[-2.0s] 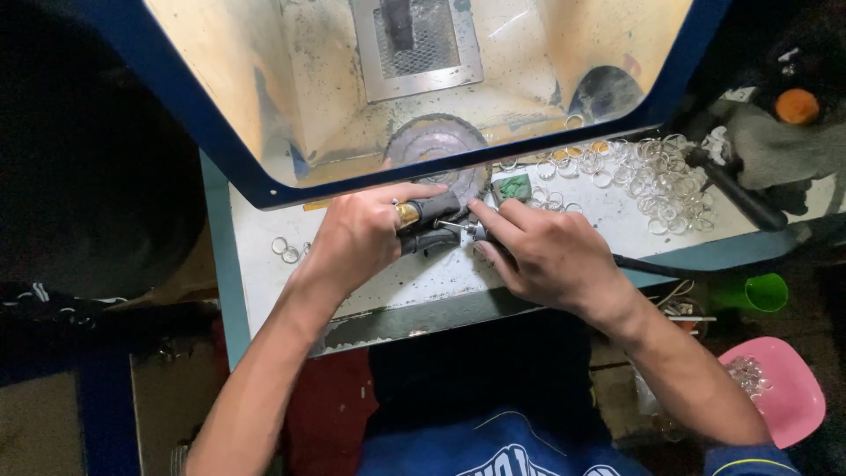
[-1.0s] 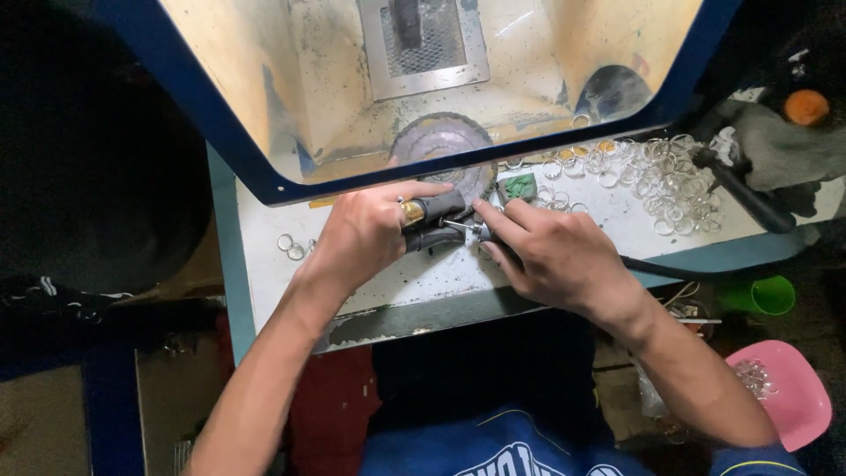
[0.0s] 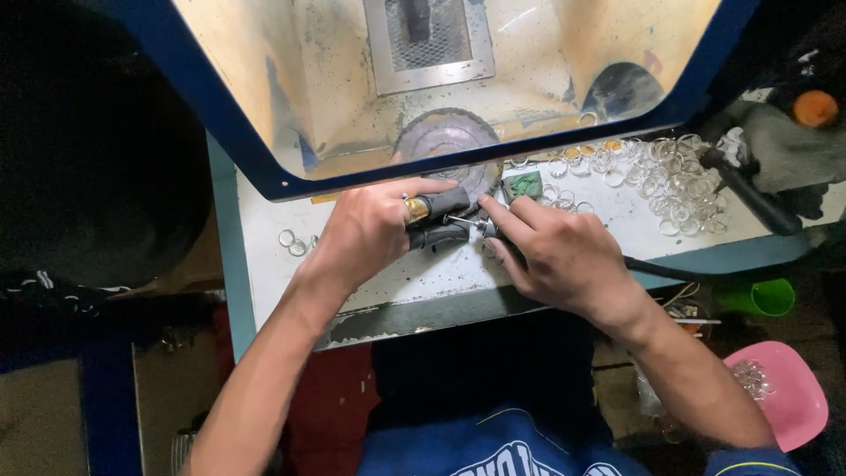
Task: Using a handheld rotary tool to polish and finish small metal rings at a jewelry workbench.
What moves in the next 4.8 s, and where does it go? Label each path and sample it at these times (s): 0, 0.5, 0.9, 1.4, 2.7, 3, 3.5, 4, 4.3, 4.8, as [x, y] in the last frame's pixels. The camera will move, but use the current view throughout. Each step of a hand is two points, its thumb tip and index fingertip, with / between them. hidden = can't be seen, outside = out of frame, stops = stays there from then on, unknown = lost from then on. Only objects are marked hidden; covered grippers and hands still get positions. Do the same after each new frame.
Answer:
handheld rotary tool: [490, 229] [517, 239] [568, 256] [571, 254] [572, 248] [573, 247] [573, 246] [579, 244] [600, 243] [597, 231]
left hand: [401, 211]/[428, 215] [412, 207]/[435, 214] [363, 249]/[397, 231] [342, 231]/[333, 215] [379, 83]/[393, 74] [399, 33]/[397, 58] [357, 49]/[380, 46] [435, 37]/[423, 17] [435, 38]/[431, 12] [403, 40]/[395, 52]
right hand: [496, 241]/[481, 196] [513, 254]/[502, 202] [563, 266]/[560, 216] [562, 264]/[560, 218] [565, 265]/[565, 214] [565, 264]/[566, 213] [564, 262]/[564, 211] [571, 259]/[570, 208] [588, 258]/[592, 208] [574, 241]/[590, 183]

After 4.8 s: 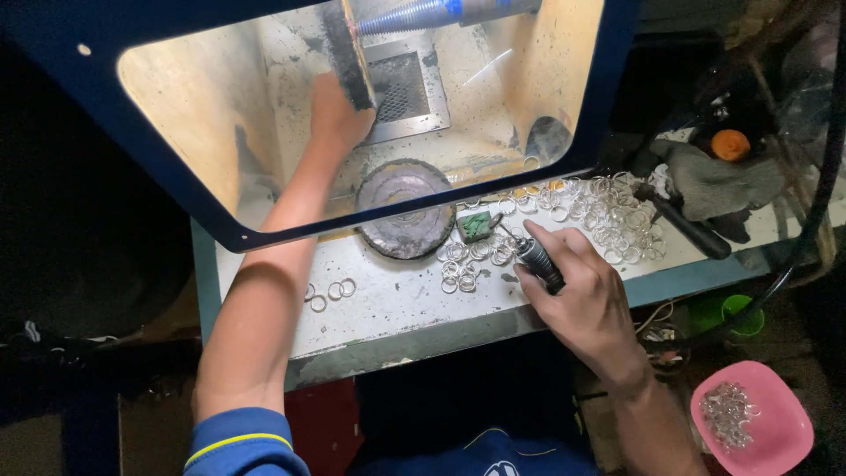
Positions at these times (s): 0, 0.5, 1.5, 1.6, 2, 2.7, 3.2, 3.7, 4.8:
handheld rotary tool: [537, 262] [490, 240] [466, 260] [455, 252] [425, 220] [425, 239] [501, 260] [497, 261] [444, 261]
left hand: [364, 99]/[355, 111] [362, 112]/[376, 113] [336, 191]/[333, 181] [327, 217]/[327, 201] [357, 284]/[369, 228] [373, 265]/[392, 253] [368, 269]/[392, 268] [368, 270]/[390, 275] [370, 249]/[386, 257]
right hand: [518, 271]/[526, 219] [473, 255]/[488, 206] [453, 275]/[441, 248] [440, 264]/[429, 243] [408, 242]/[419, 229] [401, 252]/[400, 211] [489, 263]/[506, 237] [482, 267]/[500, 235] [445, 275]/[436, 237]

